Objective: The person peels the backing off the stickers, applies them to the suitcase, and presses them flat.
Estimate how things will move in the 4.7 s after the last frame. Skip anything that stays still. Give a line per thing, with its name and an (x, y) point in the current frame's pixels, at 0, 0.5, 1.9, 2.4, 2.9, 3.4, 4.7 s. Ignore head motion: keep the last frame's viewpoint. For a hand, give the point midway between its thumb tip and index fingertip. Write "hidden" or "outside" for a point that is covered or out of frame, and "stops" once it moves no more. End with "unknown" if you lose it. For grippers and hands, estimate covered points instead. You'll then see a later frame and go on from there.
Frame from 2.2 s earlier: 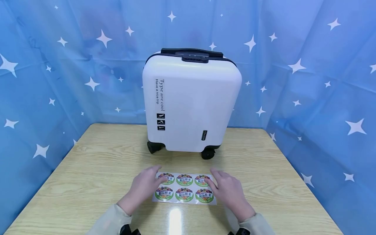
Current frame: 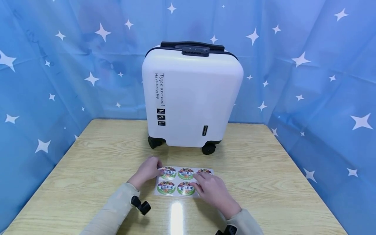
white sheet of colorful oval stickers: (186, 181) (186, 183) (197, 183) (197, 184) (195, 182) (193, 183) (199, 184)
colorful oval fruit sticker: (168, 173) (172, 172) (181, 167) (181, 165) (181, 165) (182, 166) (183, 170)
left hand: (167, 172) (171, 168) (181, 164) (183, 163) stops
right hand: (196, 181) (192, 178) (184, 171) (185, 169) (185, 170) (185, 171) (191, 171)

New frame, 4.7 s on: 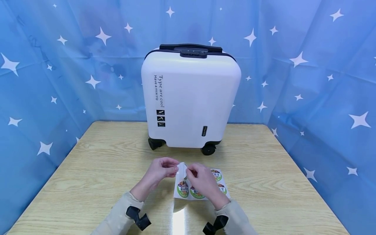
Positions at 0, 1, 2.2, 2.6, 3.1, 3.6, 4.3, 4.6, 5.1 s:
white sheet of colorful oval stickers: (199, 184) (193, 180) (194, 178) (193, 178) (191, 182) stops
colorful oval fruit sticker: (183, 170) (185, 167) (190, 166) (191, 166) (192, 163) (193, 162) (191, 156) (190, 154) (190, 151)
left hand: (183, 166) (178, 165) (172, 165) (170, 166) (169, 168) (169, 168) (176, 159) (180, 155) (186, 154)
right hand: (191, 171) (194, 169) (200, 167) (203, 166) (204, 164) (204, 164) (203, 158) (202, 157) (203, 154)

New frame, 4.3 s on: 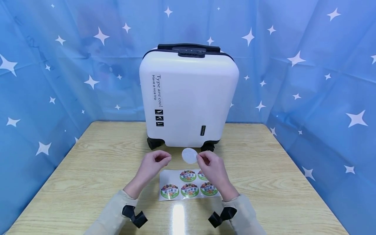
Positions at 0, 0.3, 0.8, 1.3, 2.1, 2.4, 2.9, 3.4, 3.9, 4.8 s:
colorful oval fruit sticker: (190, 155) (188, 154) (189, 150) (188, 150) (188, 152) (188, 152) (187, 151) (186, 144) (186, 146) (187, 148)
left hand: (175, 158) (179, 155) (185, 153) (187, 156) (186, 158) (185, 158) (185, 156) (186, 154) (190, 157) (186, 153)
right hand: (202, 158) (201, 156) (201, 153) (199, 153) (197, 155) (196, 155) (196, 155) (195, 154) (197, 152) (201, 155)

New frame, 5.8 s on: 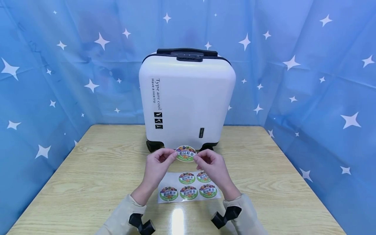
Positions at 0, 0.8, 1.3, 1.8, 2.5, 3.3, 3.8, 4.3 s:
colorful oval fruit sticker: (185, 153) (181, 148) (181, 139) (180, 133) (179, 127) (178, 119) (177, 114) (177, 109)
left hand: (181, 154) (176, 148) (176, 139) (175, 133) (174, 128) (172, 120) (172, 114) (171, 109)
right hand: (199, 158) (196, 152) (195, 144) (195, 137) (193, 131) (192, 123) (192, 118) (191, 112)

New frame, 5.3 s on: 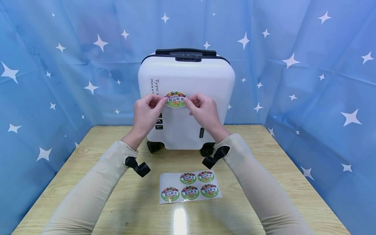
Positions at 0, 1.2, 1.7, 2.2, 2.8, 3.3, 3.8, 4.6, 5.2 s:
colorful oval fruit sticker: (176, 99) (172, 90) (171, 88) stops
left hand: (170, 100) (167, 90) (167, 88) (167, 87) (165, 90) (166, 90) (169, 86) (171, 97) (169, 92)
right hand: (190, 102) (186, 92) (185, 90) (185, 89) (186, 90) (185, 93) (184, 87) (182, 99) (185, 93)

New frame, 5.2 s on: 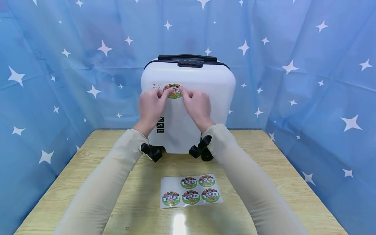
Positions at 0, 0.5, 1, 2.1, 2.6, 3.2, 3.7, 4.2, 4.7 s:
left hand: (172, 96) (167, 98) (170, 102) (175, 110) (174, 115) (178, 121) (180, 132) (181, 143) (181, 152)
right hand: (187, 97) (187, 98) (185, 103) (188, 113) (191, 118) (191, 126) (191, 134) (191, 144) (193, 151)

